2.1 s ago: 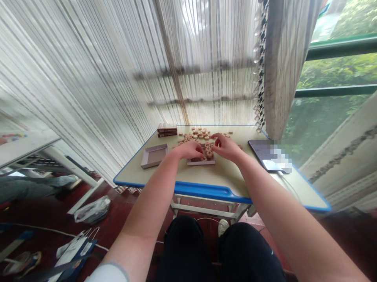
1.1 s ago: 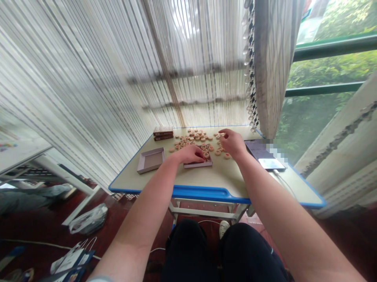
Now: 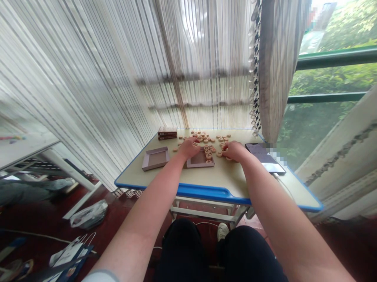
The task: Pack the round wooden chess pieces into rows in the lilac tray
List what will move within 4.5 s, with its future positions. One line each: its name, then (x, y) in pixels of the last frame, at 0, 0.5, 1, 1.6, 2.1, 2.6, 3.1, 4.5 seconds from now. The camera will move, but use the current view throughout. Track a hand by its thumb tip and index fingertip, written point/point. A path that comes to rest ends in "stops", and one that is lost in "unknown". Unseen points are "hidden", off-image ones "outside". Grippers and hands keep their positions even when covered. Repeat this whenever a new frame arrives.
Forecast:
left hand: (198, 146)/(199, 143) (199, 159)/(203, 144) (205, 163)/(206, 147) (202, 156)/(204, 146) (201, 152)/(203, 143) (198, 149)/(199, 145) (198, 148)/(199, 147) (194, 147)/(198, 148)
right hand: (223, 153)/(223, 150) (224, 154)/(223, 149) (224, 153)/(222, 150) (211, 162)/(210, 157) (209, 163)/(210, 158) (228, 140)/(226, 139) (235, 147)/(231, 141) (222, 143)/(220, 138)

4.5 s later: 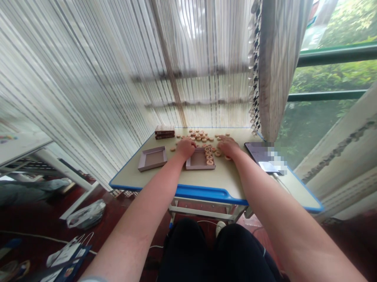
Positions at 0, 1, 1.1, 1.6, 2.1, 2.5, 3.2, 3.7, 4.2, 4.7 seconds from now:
round wooden chess piece: hidden hidden (223, 145) (206, 143) (203, 140) (204, 139) (201, 154) stops
left hand: (192, 147)/(196, 148) (190, 141)/(192, 141) (187, 140)/(189, 140) (187, 140)/(190, 136) (202, 144)/(201, 137) (203, 142)/(202, 137) (201, 155)/(199, 155) stops
right hand: (221, 143)/(219, 138) (222, 145)/(222, 144) (223, 145)/(224, 145) (208, 144)/(207, 142) (205, 141)/(206, 140) (206, 138)/(205, 138) (229, 127)/(224, 135) (228, 129)/(226, 139) (230, 130)/(229, 141) (230, 132)/(229, 139)

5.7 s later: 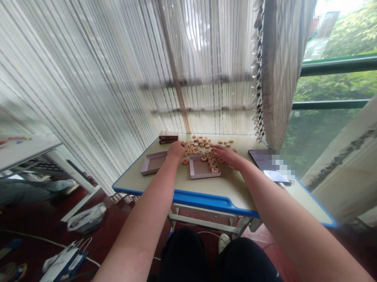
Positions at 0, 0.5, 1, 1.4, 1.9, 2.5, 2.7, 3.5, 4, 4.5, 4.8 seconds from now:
round wooden chess piece: hidden hidden hidden hidden (191, 145) (203, 147) (204, 146) (202, 153) (205, 159) stops
left hand: (181, 149)/(184, 147) (180, 149)/(183, 146) (185, 153)/(188, 150) (188, 157)/(189, 155) (193, 147)/(192, 145) (204, 148)/(203, 146) (204, 149)/(204, 144) (205, 156)/(203, 152) (206, 161)/(204, 158) stops
right hand: (213, 148)/(210, 147) (211, 149)/(207, 151) (212, 148)/(209, 150) (213, 146)/(210, 148) (213, 146)/(210, 147) (205, 150)/(202, 145) (206, 150)/(204, 145) (216, 140)/(214, 141) (216, 141)/(215, 146) (220, 138)/(216, 145) (219, 138)/(216, 145)

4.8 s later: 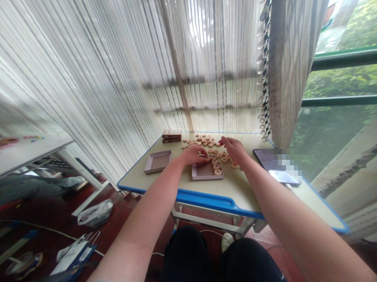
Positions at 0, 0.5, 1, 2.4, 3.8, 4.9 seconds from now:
left hand: (209, 161)/(207, 157) (191, 148)/(191, 144) (188, 152)/(191, 147) (191, 150)/(194, 148) (185, 152)/(188, 147) (204, 148)/(203, 152)
right hand: (223, 137)/(219, 144) (218, 142)/(216, 143) (219, 140)/(216, 145) (217, 149)/(218, 144) (232, 145)/(227, 141) (234, 147)/(229, 144)

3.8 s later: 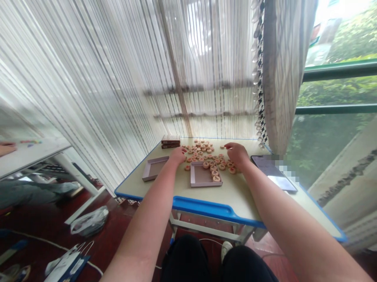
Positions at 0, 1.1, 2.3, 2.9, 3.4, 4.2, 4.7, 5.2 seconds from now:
left hand: (183, 158)/(186, 153) (202, 154)/(201, 158) (192, 152)/(195, 151) (188, 153)/(190, 150) (193, 149)/(193, 151) (191, 149)/(192, 152) (188, 147)/(190, 149) (188, 148)/(190, 150)
right hand: (230, 151)/(225, 148) (232, 153)/(228, 150) (226, 156)/(225, 155) (215, 150)/(212, 148) (209, 153)/(207, 151) (210, 151)/(207, 149) (210, 150)/(206, 150) (205, 154)/(204, 153)

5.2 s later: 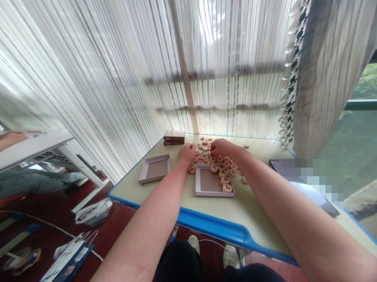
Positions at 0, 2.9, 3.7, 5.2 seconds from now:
round wooden chess piece: hidden hidden (211, 150) (213, 178)
left hand: (194, 146)/(195, 148) (191, 149)/(190, 149) (191, 146)/(191, 148) (203, 155)/(203, 154)
right hand: (213, 154)/(212, 153) (217, 147)/(219, 149) (212, 153)/(209, 151) (215, 181)/(212, 179)

